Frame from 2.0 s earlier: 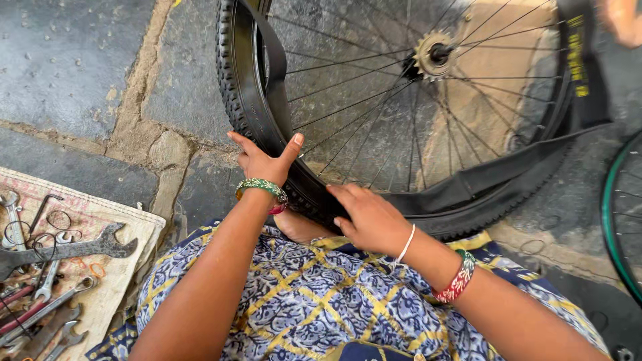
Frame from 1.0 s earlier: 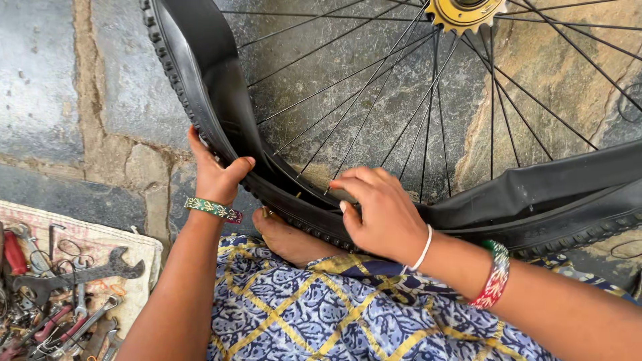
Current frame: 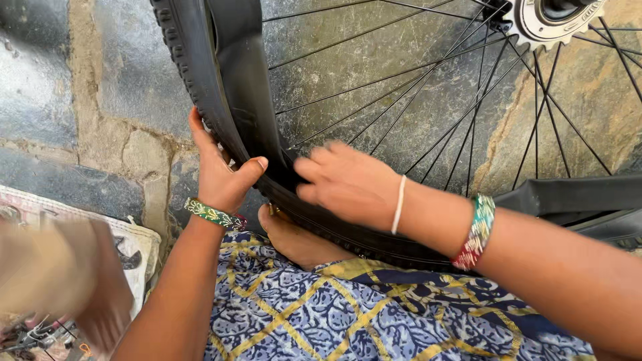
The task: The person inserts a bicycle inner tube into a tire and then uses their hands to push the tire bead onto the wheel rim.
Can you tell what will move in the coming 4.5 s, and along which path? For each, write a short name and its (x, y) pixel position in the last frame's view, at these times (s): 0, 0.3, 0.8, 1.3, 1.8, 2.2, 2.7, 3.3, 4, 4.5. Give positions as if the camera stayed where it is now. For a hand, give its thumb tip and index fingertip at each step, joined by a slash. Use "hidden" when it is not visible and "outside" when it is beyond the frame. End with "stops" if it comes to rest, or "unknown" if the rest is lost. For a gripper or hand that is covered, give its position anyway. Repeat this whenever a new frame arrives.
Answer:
spoked bicycle wheel with black tire: (431, 100) (421, 102) (419, 102) (427, 106) (438, 109) (433, 112) (431, 114) stops
flat black rubber inner tube: (251, 95) (250, 103) (246, 102) (239, 88) (256, 78) (259, 78) (257, 80) (255, 80) (262, 83) (253, 84)
left hand: (258, 160)/(197, 105) (259, 159)/(195, 105) (255, 159)/(182, 105) (312, 188)/(303, 180) (309, 222)/(317, 206) (309, 217)/(320, 200) (309, 215)/(321, 199) (312, 181)/(308, 178) (323, 179)/(320, 171) (311, 187)/(307, 179)
right hand: (322, 203)/(310, 197) (314, 195)/(312, 197) (314, 200)/(314, 196) (356, 237)/(333, 223) (370, 238)/(351, 220) (355, 225)/(348, 224) (376, 217)/(357, 207) (366, 239)/(362, 224) (360, 258)/(315, 205) (360, 249)/(316, 220)

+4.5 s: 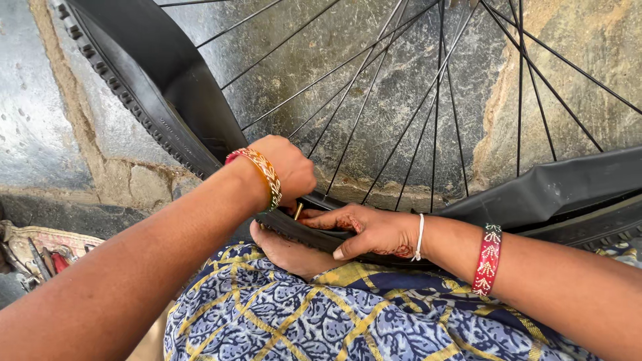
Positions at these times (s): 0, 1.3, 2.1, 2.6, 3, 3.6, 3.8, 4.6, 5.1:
left hand: (290, 197)/(286, 189) (297, 200)/(290, 185) (314, 194)/(289, 211) (324, 189)/(300, 216) (313, 187)/(295, 205) (280, 218)/(288, 212) (281, 215)/(288, 211) (279, 228)/(286, 221) (267, 229)/(278, 217)
right hand: (338, 260)/(298, 231) (330, 260)/(303, 231) (335, 261)/(302, 226) (340, 260)/(294, 238) (327, 259)/(294, 231) (339, 239)/(325, 226) (341, 244)/(333, 233) (335, 238)/(323, 234) (342, 224)/(324, 215)

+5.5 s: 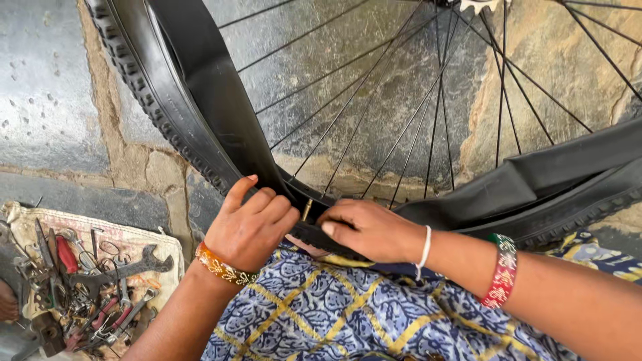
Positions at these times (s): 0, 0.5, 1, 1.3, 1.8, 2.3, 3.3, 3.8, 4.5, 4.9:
spoked bicycle wheel with black tire: (406, 100) (400, 103) (399, 105) (398, 100) (395, 96) (398, 96) (390, 100) (388, 97) (394, 101) (391, 102)
flat black rubber inner tube: (227, 105) (216, 108) (222, 109) (219, 107) (215, 110) (223, 115) (230, 121) (228, 111) (234, 96) (210, 98)
left hand: (282, 220)/(291, 215) (284, 242)/(292, 231) (295, 216)/(291, 213) (307, 220)/(278, 219) (296, 257)/(305, 215) (292, 231)/(299, 222) (290, 237)/(301, 223) (295, 239)/(307, 224) (297, 245)/(311, 229) (300, 244)/(310, 230)
right hand: (327, 231)/(325, 226) (340, 278)/(310, 249) (334, 264)/(312, 243) (329, 258)/(325, 236) (340, 235)/(328, 232) (341, 220)/(331, 216) (349, 234)/(311, 236) (306, 205)/(280, 191) (239, 165)/(229, 149) (217, 142)/(225, 139)

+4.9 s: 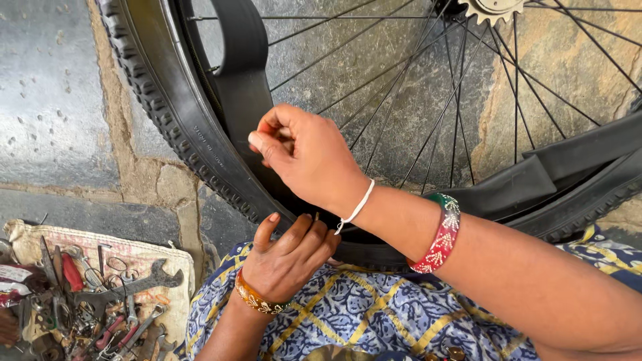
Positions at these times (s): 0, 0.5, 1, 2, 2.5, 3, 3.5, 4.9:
spoked bicycle wheel with black tire: (411, 105) (412, 106) (405, 109) (416, 111) (405, 114) (407, 114) (412, 116) (415, 122)
flat black rubber inner tube: (244, 98) (248, 84) (229, 86) (234, 87) (227, 86) (232, 84) (236, 88) (232, 96)
left hand: (320, 243)/(331, 229) (321, 244)/(332, 230) (323, 247)/(335, 231) (319, 245)/(325, 234) (317, 246)/(328, 236) (317, 247)/(328, 235) (320, 244)/(331, 231) (318, 235)/(313, 217)
right hand: (249, 141)/(256, 139) (260, 138)/(247, 131) (248, 169)/(227, 147) (365, 259)/(352, 244) (329, 226)/(314, 220) (333, 225)/(332, 219) (342, 229)/(338, 199) (365, 240)/(367, 237)

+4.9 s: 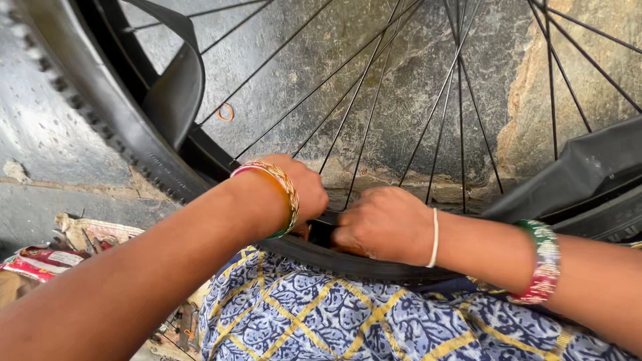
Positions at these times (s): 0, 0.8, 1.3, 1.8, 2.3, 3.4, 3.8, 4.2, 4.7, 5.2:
spoked bicycle wheel with black tire: (401, 95) (391, 96) (389, 99) (385, 99) stops
flat black rubber inner tube: (176, 98) (170, 105) (176, 105) (169, 106) (171, 109) (177, 105) (179, 108) (182, 107) (173, 109) (185, 113)
left hand: (299, 237)/(295, 215) (302, 251)/(298, 239) (296, 245)/(297, 234) (298, 225)/(301, 214) (294, 225)/(293, 217) (295, 244)/(322, 186) (291, 249)/(297, 223) (293, 252)/(294, 227) (298, 260)/(303, 251) (300, 257)/(297, 236)
right hand: (345, 242)/(350, 237) (353, 304)/(317, 270) (354, 301)/(309, 248) (358, 301)/(304, 259) (360, 305)/(308, 268) (349, 272)/(320, 229) (344, 290)/(340, 276) (339, 297)/(325, 252) (349, 280)/(328, 256) (346, 284)/(331, 262)

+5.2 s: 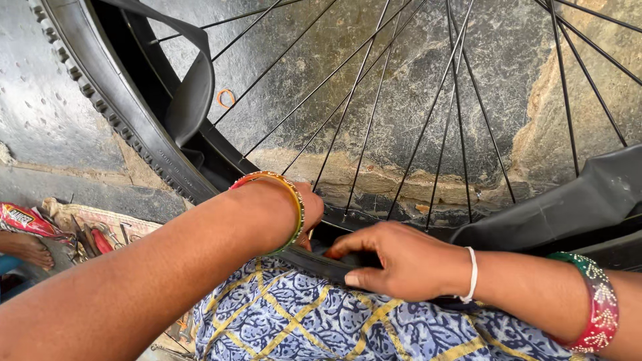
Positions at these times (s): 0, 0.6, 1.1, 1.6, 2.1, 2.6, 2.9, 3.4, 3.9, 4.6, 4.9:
flat black rubber inner tube: (191, 102) (184, 104) (192, 98) (188, 101) (191, 103) (196, 115) (198, 116) (196, 109) (193, 115) (208, 100) (216, 110)
left hand: (301, 254)/(299, 233) (303, 249)/(310, 234) (307, 248)/(311, 232) (298, 245)/(305, 233) (303, 248)/(312, 235) (293, 246)/(306, 219) (298, 250)/(305, 224) (313, 253)/(314, 231) (327, 247)/(322, 226) (345, 190)/(341, 204) (327, 219)/(343, 208)
right hand: (348, 288)/(334, 264) (343, 255)/(328, 238) (341, 242)/(335, 236) (339, 255)/(330, 247) (363, 288)/(310, 250) (359, 312)/(307, 284) (356, 309)/(330, 294) (349, 301)/(310, 275) (353, 309)/(310, 273) (358, 263)/(338, 252) (348, 250)/(329, 243)

